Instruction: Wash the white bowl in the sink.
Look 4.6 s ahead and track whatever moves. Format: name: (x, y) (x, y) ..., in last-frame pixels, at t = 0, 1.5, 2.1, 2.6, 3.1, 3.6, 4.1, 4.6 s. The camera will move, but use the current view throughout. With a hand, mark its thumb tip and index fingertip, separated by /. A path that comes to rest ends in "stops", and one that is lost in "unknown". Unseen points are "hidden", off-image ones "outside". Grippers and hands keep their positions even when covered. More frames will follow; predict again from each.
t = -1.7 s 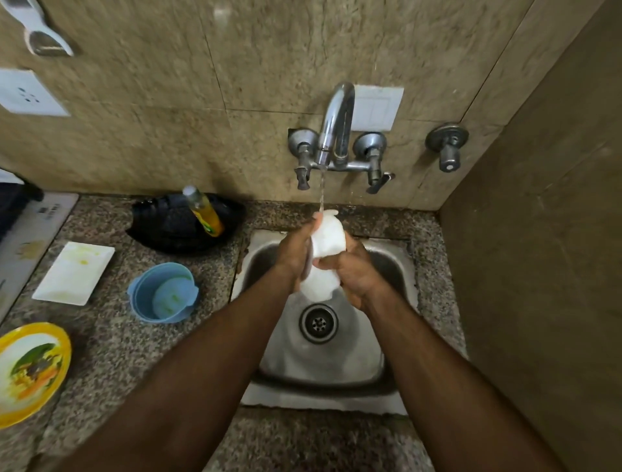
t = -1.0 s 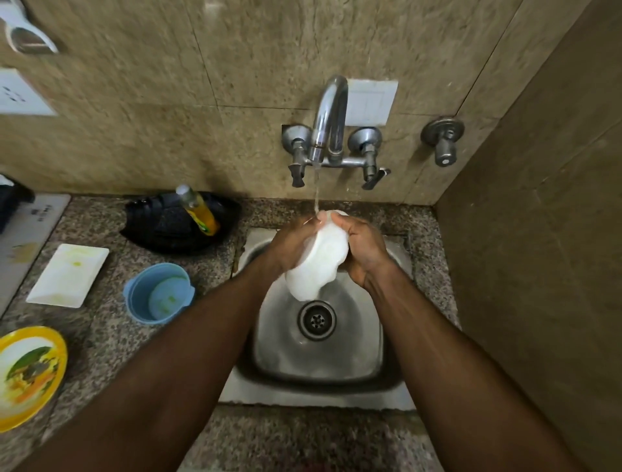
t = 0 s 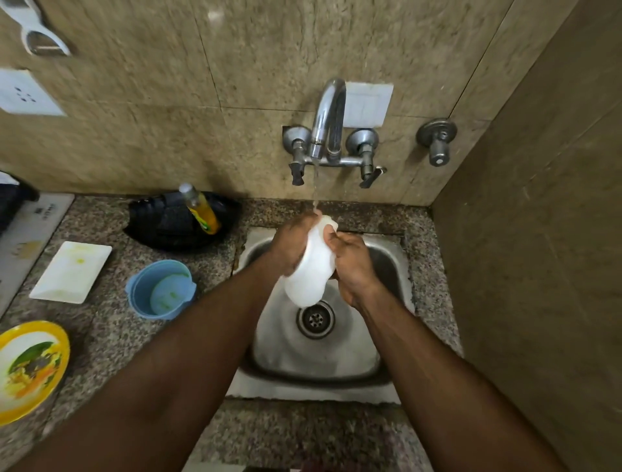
white scalloped bowl: (313, 263) (317, 242) (318, 223) (318, 235) (313, 250) (311, 258) (314, 243) (320, 245)
left hand: (321, 214)/(327, 222) (281, 208)/(312, 228) (279, 219)/(304, 224) (285, 211)/(293, 214) (292, 225)/(289, 216) (291, 243)/(295, 225) (283, 227)/(280, 233) (290, 229)/(286, 236)
right hand: (327, 230)/(315, 238) (302, 275)/(303, 265) (292, 255)/(295, 223) (350, 209)/(346, 208) (373, 181)/(383, 160) (339, 242)/(338, 238) (353, 227)/(338, 208) (360, 231)/(345, 210)

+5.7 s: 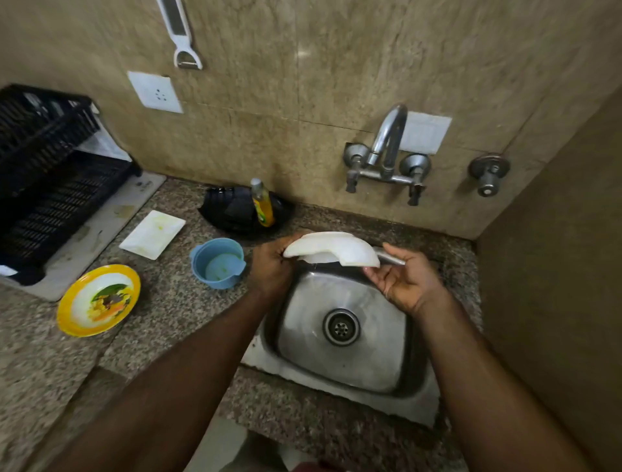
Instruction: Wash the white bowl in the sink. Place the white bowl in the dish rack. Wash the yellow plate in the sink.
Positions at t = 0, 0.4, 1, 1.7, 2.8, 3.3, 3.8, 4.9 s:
white scalloped bowl: (332, 250) (285, 239) (103, 187) (88, 183) stops
yellow-rimmed picture plate: (100, 300) (100, 300) (100, 300) (100, 300) (100, 300) (105, 302) (218, 276) (357, 240)
left hand: (309, 254)/(310, 235) (252, 264)/(257, 248) (60, 216)/(56, 216) (67, 226)/(66, 231) (102, 242)/(103, 247) (80, 290)/(73, 291) (193, 252)/(197, 263) (326, 225)/(333, 227)
right hand: (378, 252)/(367, 252) (296, 230)/(294, 226) (100, 184)/(111, 175) (75, 182)/(80, 174) (137, 239)/(140, 239) (137, 283)/(136, 286) (252, 264)/(247, 266) (419, 179)/(421, 195)

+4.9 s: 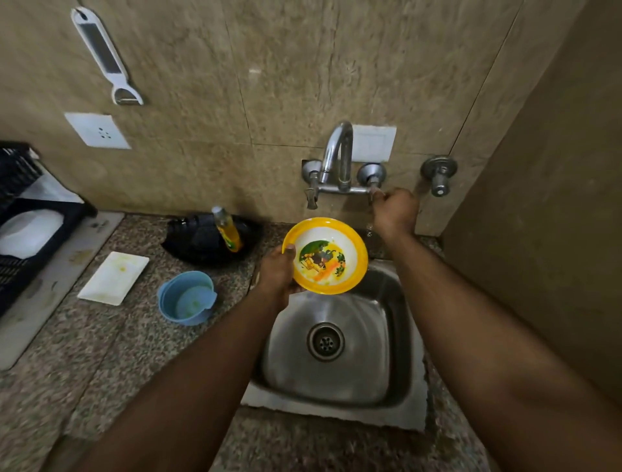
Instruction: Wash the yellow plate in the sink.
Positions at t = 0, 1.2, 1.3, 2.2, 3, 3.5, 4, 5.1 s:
yellow-rimmed picture plate: (325, 256) (302, 252) (306, 252) (288, 269) (318, 279) (336, 286) (351, 272) (354, 273)
left hand: (292, 245)/(299, 247) (267, 229)/(274, 233) (271, 230)/(278, 234) (255, 244)/(262, 250) (303, 248)/(286, 250) (336, 242)/(323, 249) (317, 255)/(320, 251) (326, 250)/(328, 243)
right hand: (375, 188)/(380, 204) (374, 195)/(376, 203) (375, 196)/(374, 205) (318, 261)/(309, 260) (334, 248)/(332, 246) (364, 258)/(358, 255) (375, 250)/(372, 251) (386, 250)/(374, 263)

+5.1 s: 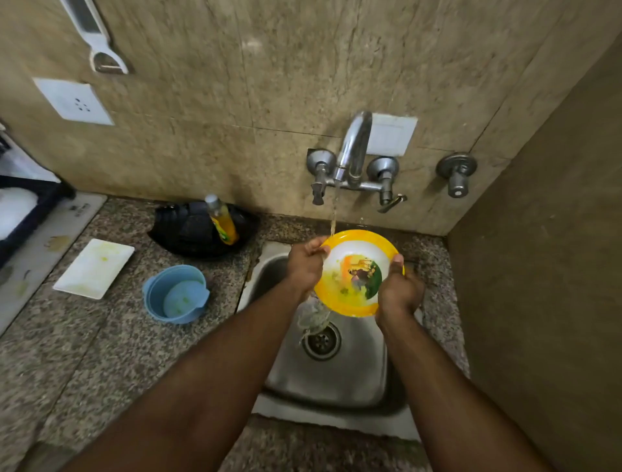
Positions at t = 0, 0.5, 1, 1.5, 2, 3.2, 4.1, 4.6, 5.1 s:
yellow-rimmed picture plate: (358, 273) (352, 276) (345, 288) (340, 267) (336, 277) (339, 264) stops
left hand: (330, 249)/(334, 243) (331, 242)/(325, 256) (346, 249)/(338, 256) (310, 244)/(314, 246) (325, 248)/(330, 242) (310, 245)/(317, 245) (307, 256)/(319, 257) (310, 253)/(320, 252) (304, 251)/(314, 250)
right hand: (396, 253)/(382, 267) (375, 277)/(379, 277) (339, 252)/(353, 262) (368, 243)/(366, 260) (343, 245)/(349, 251) (362, 264)/(379, 264) (313, 274)/(325, 259) (315, 282)/(329, 272) (313, 270)/(320, 247)

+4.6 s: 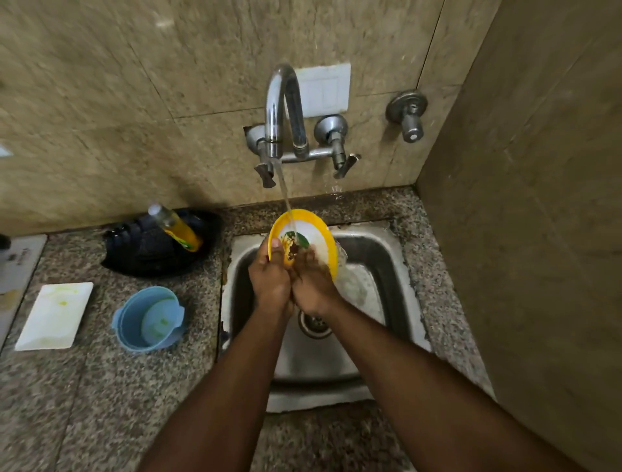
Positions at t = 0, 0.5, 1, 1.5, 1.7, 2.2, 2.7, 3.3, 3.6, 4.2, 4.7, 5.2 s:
yellow-rimmed picture plate: (303, 249) (305, 245) (312, 239) (321, 253) (315, 259) (314, 248) (297, 228) (279, 226) (282, 241) (284, 270) (302, 255) (306, 242)
left hand: (276, 241)/(286, 237) (269, 240)/(280, 236) (303, 251)/(293, 239) (303, 276)/(284, 250) (322, 281)/(313, 264) (320, 266)/(312, 246) (293, 271)/(289, 264) (263, 252)/(239, 231) (272, 271)/(245, 242) (267, 273)/(256, 275) (318, 278)/(288, 257) (282, 259)/(270, 239)
right hand: (290, 269)/(303, 253) (282, 258)/(286, 231) (325, 266)/(325, 252) (336, 258)/(334, 237) (331, 261)/(330, 243) (328, 247)/(336, 229) (310, 244)/(319, 224) (287, 258)/(291, 231) (312, 233)/(307, 240) (309, 249)/(303, 251) (315, 243)/(313, 225) (328, 244)/(334, 226)

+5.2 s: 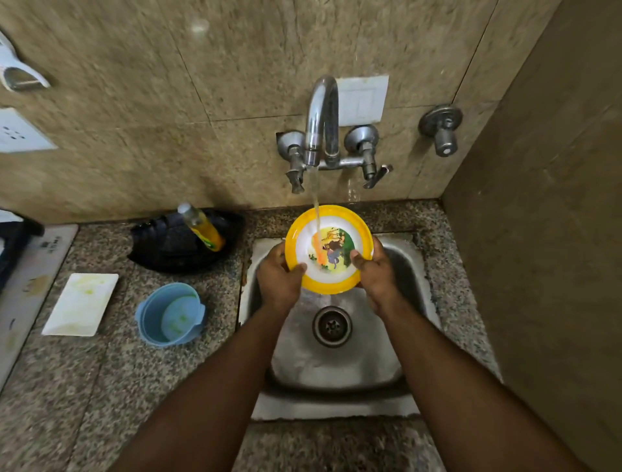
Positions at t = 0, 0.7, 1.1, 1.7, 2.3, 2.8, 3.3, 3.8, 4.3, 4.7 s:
yellow-rimmed picture plate: (329, 249) (315, 269) (325, 263) (322, 262) (310, 267) (321, 274) (315, 279) (314, 279) (314, 284) (324, 280)
left hand: (305, 265)/(293, 244) (279, 276)/(283, 278) (312, 236)/(328, 248) (292, 242)/(312, 244) (290, 257)/(304, 256) (303, 244)/(315, 249) (294, 242)/(313, 251) (291, 235)/(313, 245) (292, 231)/(316, 244) (305, 245)/(322, 249)
right hand: (351, 253)/(358, 235) (338, 269)/(332, 270) (325, 287)/(321, 248) (301, 273)/(297, 241) (306, 303)/(318, 224) (314, 237)/(318, 225) (313, 252)/(311, 238) (304, 268)/(301, 243) (304, 260)/(300, 250) (319, 237)/(320, 240)

